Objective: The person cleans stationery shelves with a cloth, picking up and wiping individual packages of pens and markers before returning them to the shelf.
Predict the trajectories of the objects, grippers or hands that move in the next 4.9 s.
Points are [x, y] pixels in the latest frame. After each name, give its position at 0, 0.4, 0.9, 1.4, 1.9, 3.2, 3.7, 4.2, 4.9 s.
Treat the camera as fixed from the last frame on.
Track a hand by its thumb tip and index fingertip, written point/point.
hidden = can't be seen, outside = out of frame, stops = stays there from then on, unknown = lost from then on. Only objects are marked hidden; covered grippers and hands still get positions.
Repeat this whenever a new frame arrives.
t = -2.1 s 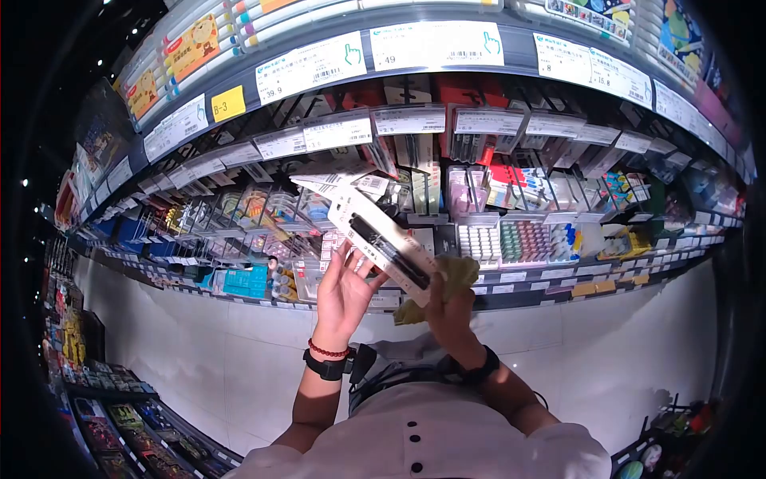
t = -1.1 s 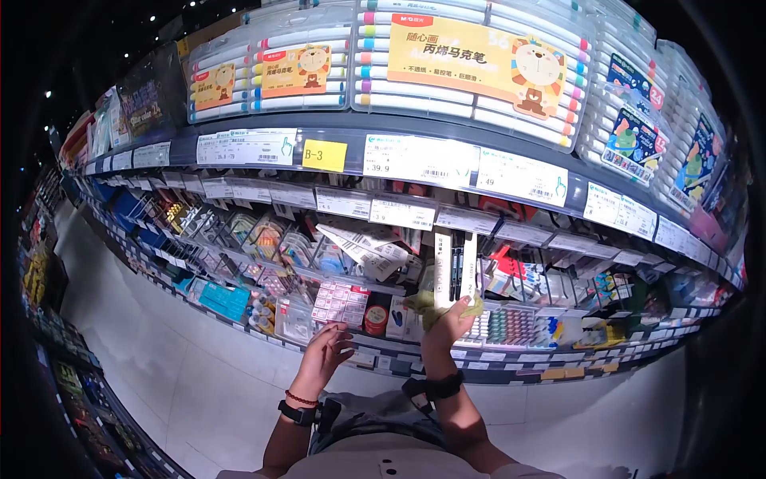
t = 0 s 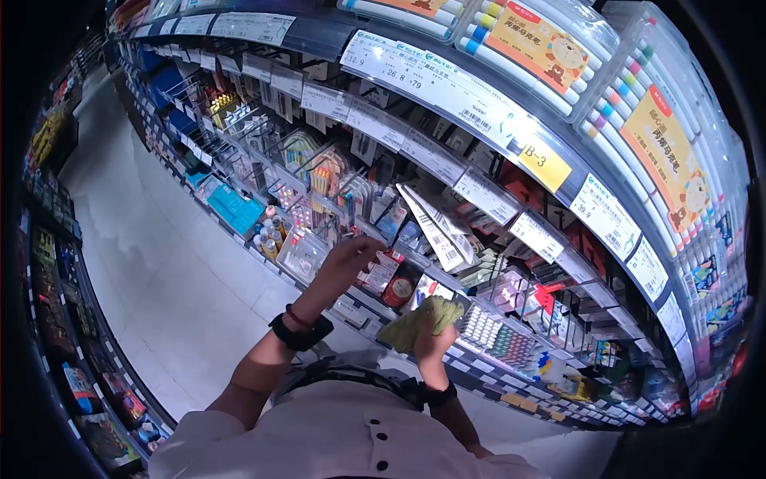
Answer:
green cleaning cloth: [419, 322] [460, 349] [498, 376] [497, 379] [509, 371] [523, 317] [466, 305] [466, 361] [480, 352]
cream pack of black pens: [438, 228] [441, 232] [439, 229] [438, 225] [407, 204] [445, 312] [423, 289] [440, 305] [453, 312]
left hand: [375, 251]/[384, 249] [467, 238]/[445, 227] [453, 238]/[462, 229] [439, 213]/[444, 211] [375, 215]/[408, 202] [434, 288]/[441, 295] [413, 274]/[433, 278] [390, 283]/[398, 267] [454, 355]/[472, 305]
right hand: [430, 308]/[430, 305] [475, 339]/[471, 339] [520, 370]/[515, 367] [519, 373]/[514, 370] [522, 380]/[518, 370] [531, 325]/[514, 316] [435, 325]/[457, 304] [493, 337]/[488, 327] [485, 337]/[472, 338]

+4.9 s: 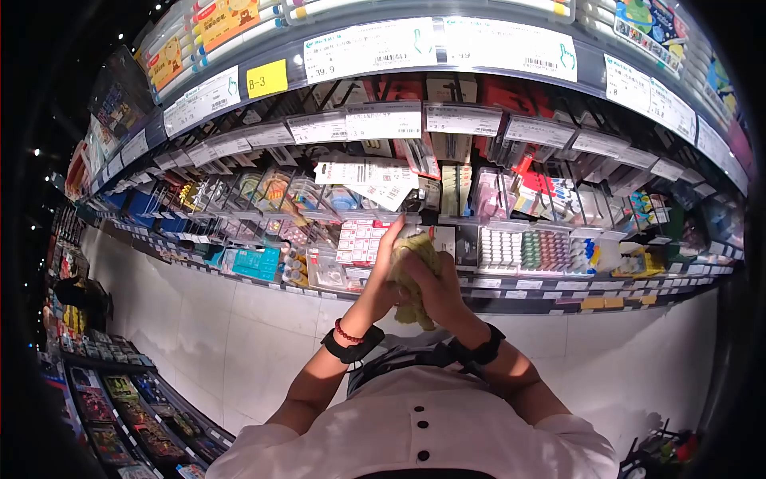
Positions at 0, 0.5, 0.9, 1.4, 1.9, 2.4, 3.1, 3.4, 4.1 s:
green cleaning cloth: [414, 273] [451, 286] [488, 265] [519, 310] [517, 308] [492, 305] [470, 287] [470, 280] [405, 196]
cream pack of black pens: [399, 245] [363, 252] [413, 226] [462, 154] [450, 147] hidden hidden hidden hidden
cream pack of black pens: [361, 175] [361, 175] [361, 175] [361, 175] [361, 175] [361, 175] [352, 172] [325, 172] [380, 234]
left hand: [404, 289]/[401, 229] [311, 235]/[360, 204] [417, 216]/[398, 179] [478, 147]/[469, 133] [483, 146]/[459, 143] [456, 158]/[456, 153] [324, 170]/[323, 188] [275, 173]/[284, 169] [373, 263]/[368, 225]
right hand: [404, 254]/[400, 263] [419, 284]/[432, 289] [484, 266]/[488, 258] [526, 300]/[524, 305] [525, 298]/[523, 306] [501, 296]/[497, 297] [484, 277]/[484, 272] [483, 272]/[487, 266] [392, 194]/[398, 192]

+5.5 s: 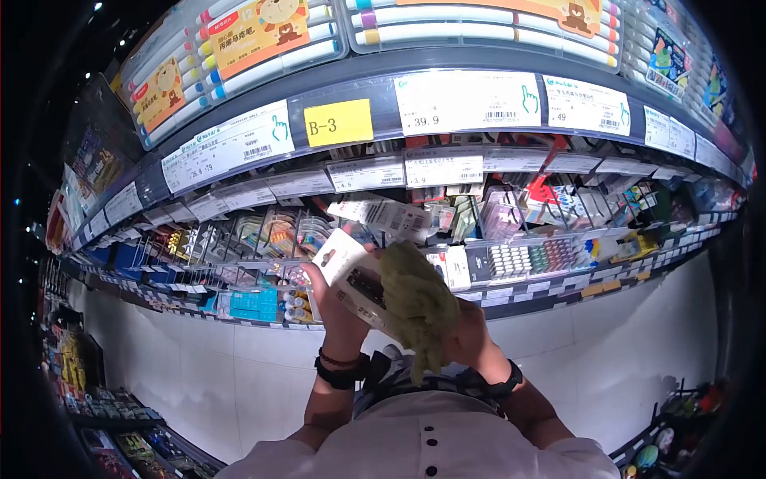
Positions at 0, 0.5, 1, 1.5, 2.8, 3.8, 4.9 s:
green cleaning cloth: [416, 302] [438, 290] [465, 270] [411, 298] [562, 279] [575, 288] [523, 274]
cream pack of black pens: [354, 278] [398, 301] [427, 277] [360, 285] [474, 207] [451, 189] hidden
cream pack of black pens: [383, 216] [383, 216] [383, 216] [383, 216] [383, 216] [383, 216] [473, 259]
left hand: [301, 265]/[348, 231] [349, 265]/[399, 249] [446, 297]/[409, 265] [347, 270]/[348, 258] [504, 219]/[482, 181] [468, 182]/[455, 165] [467, 257]/[472, 247]
right hand: [437, 320]/[430, 302] [422, 314]/[442, 270] [454, 275]/[459, 275] [426, 327]/[419, 310] [572, 267]/[567, 266] [583, 273]/[578, 275] [527, 291]/[527, 255]

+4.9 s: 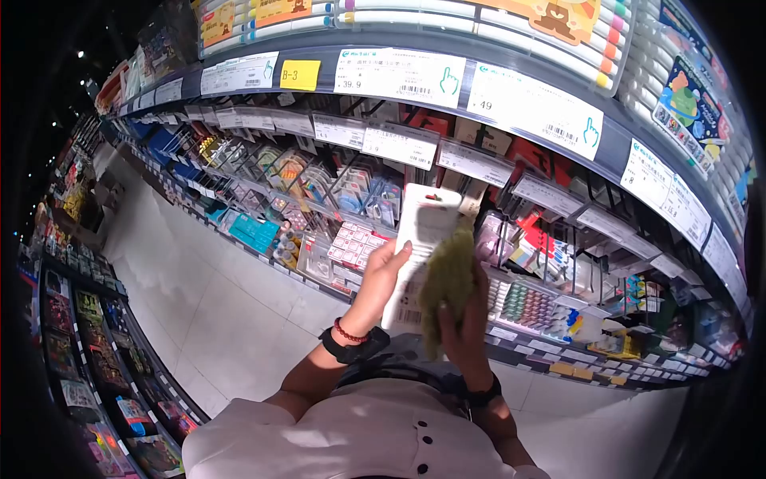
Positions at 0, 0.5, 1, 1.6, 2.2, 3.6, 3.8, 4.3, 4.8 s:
green cleaning cloth: [449, 285] [507, 261] [546, 347] [502, 337] [526, 293] [488, 358] [497, 371] [494, 373] [489, 368]
cream pack of black pens: [419, 254] [479, 320] [516, 338] [502, 321] [495, 310] [453, 219] [471, 211] [459, 218] [449, 215]
left hand: [409, 246]/[421, 242] [483, 362]/[492, 298] [492, 379]/[513, 331] [488, 329]/[505, 309] [477, 322]/[485, 283] [444, 194]/[456, 196] [465, 184]/[469, 193] [455, 189]/[464, 192] [447, 183]/[454, 178]
right hand: [445, 303]/[462, 269] [517, 271]/[514, 254] [581, 318]/[561, 302] [543, 303]/[516, 302] [527, 320]/[517, 304] [482, 350]/[488, 345] [494, 363]/[499, 359] [492, 368]/[497, 366] [486, 364]/[492, 363]

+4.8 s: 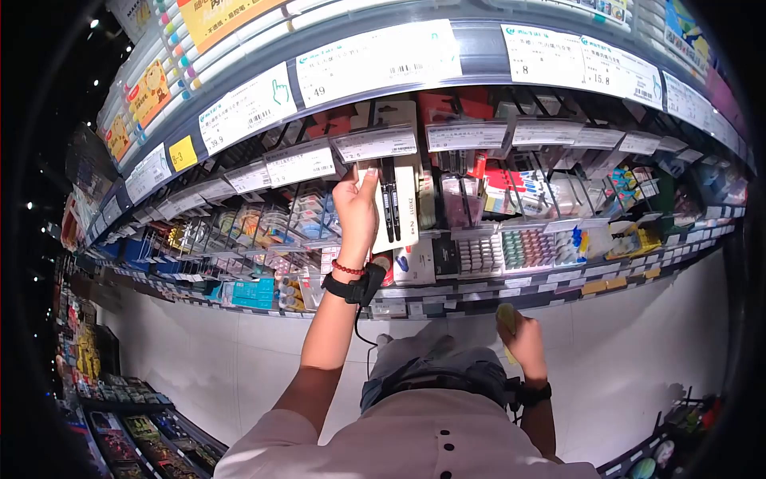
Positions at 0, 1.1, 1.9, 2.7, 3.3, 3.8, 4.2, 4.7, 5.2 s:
green cleaning cloth: [507, 326] [511, 338] [510, 339] [508, 339] [513, 342] [508, 341] [512, 341] [430, 376] [355, 436]
cream pack of black pens: [390, 201] [392, 173] [396, 165] stops
bunch of red pen packs: [347, 184] [347, 184] [347, 184] [359, 171] [349, 197] [344, 225] [336, 261] [361, 337] [298, 383]
left hand: [373, 172]/[379, 165] [401, 167]/[361, 152] [364, 155]/[353, 143] [327, 130]/[336, 127] [327, 135]/[332, 136] [320, 154]/[315, 143] [282, 200]/[301, 195] [306, 281]/[330, 289] [257, 335]/[280, 330]
right hand: [503, 323]/[509, 319] [505, 337]/[513, 330] [504, 334]/[510, 327] [504, 335]/[507, 328] [508, 336]/[510, 329] [506, 338]/[507, 329] [513, 337]/[515, 329] [409, 337]/[393, 353] [324, 406]/[314, 393]

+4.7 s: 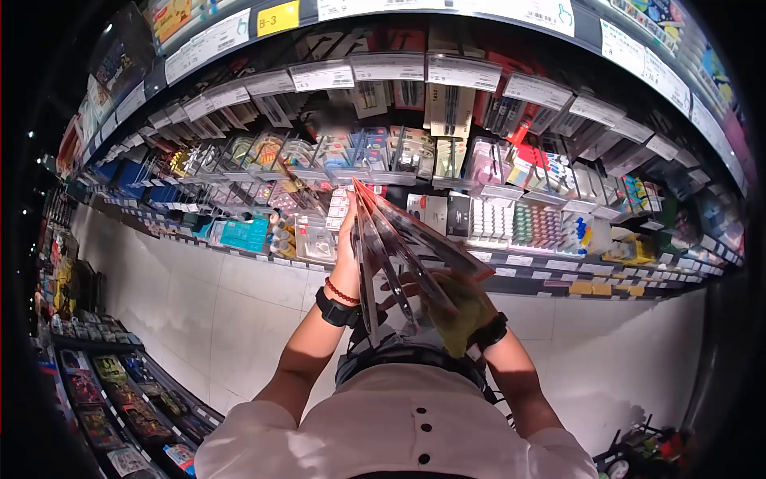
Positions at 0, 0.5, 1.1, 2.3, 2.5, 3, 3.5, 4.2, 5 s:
green cleaning cloth: [460, 316] [362, 382] [350, 402] [433, 276] [436, 256] [439, 239] [491, 296] [464, 398] [462, 427]
bunch of red pen packs: [407, 257] [326, 309] [314, 332] [426, 212] [430, 205] [425, 208] [424, 219] [417, 215] [417, 215]
left hand: [347, 196]/[374, 207] [271, 255]/[300, 251] [273, 280]/[309, 269] [429, 226]/[416, 214] [429, 217]/[419, 210] [422, 215]/[424, 217] [419, 207]/[416, 204] [389, 210]/[387, 206] [426, 329]/[429, 329]
right hand: [444, 273]/[424, 287] [332, 345]/[322, 330] [324, 359]/[316, 346] [422, 244]/[424, 232] [427, 224]/[427, 228] [447, 209]/[440, 215] [516, 274]/[501, 274] [496, 395]/[485, 388] [482, 421]/[477, 424]

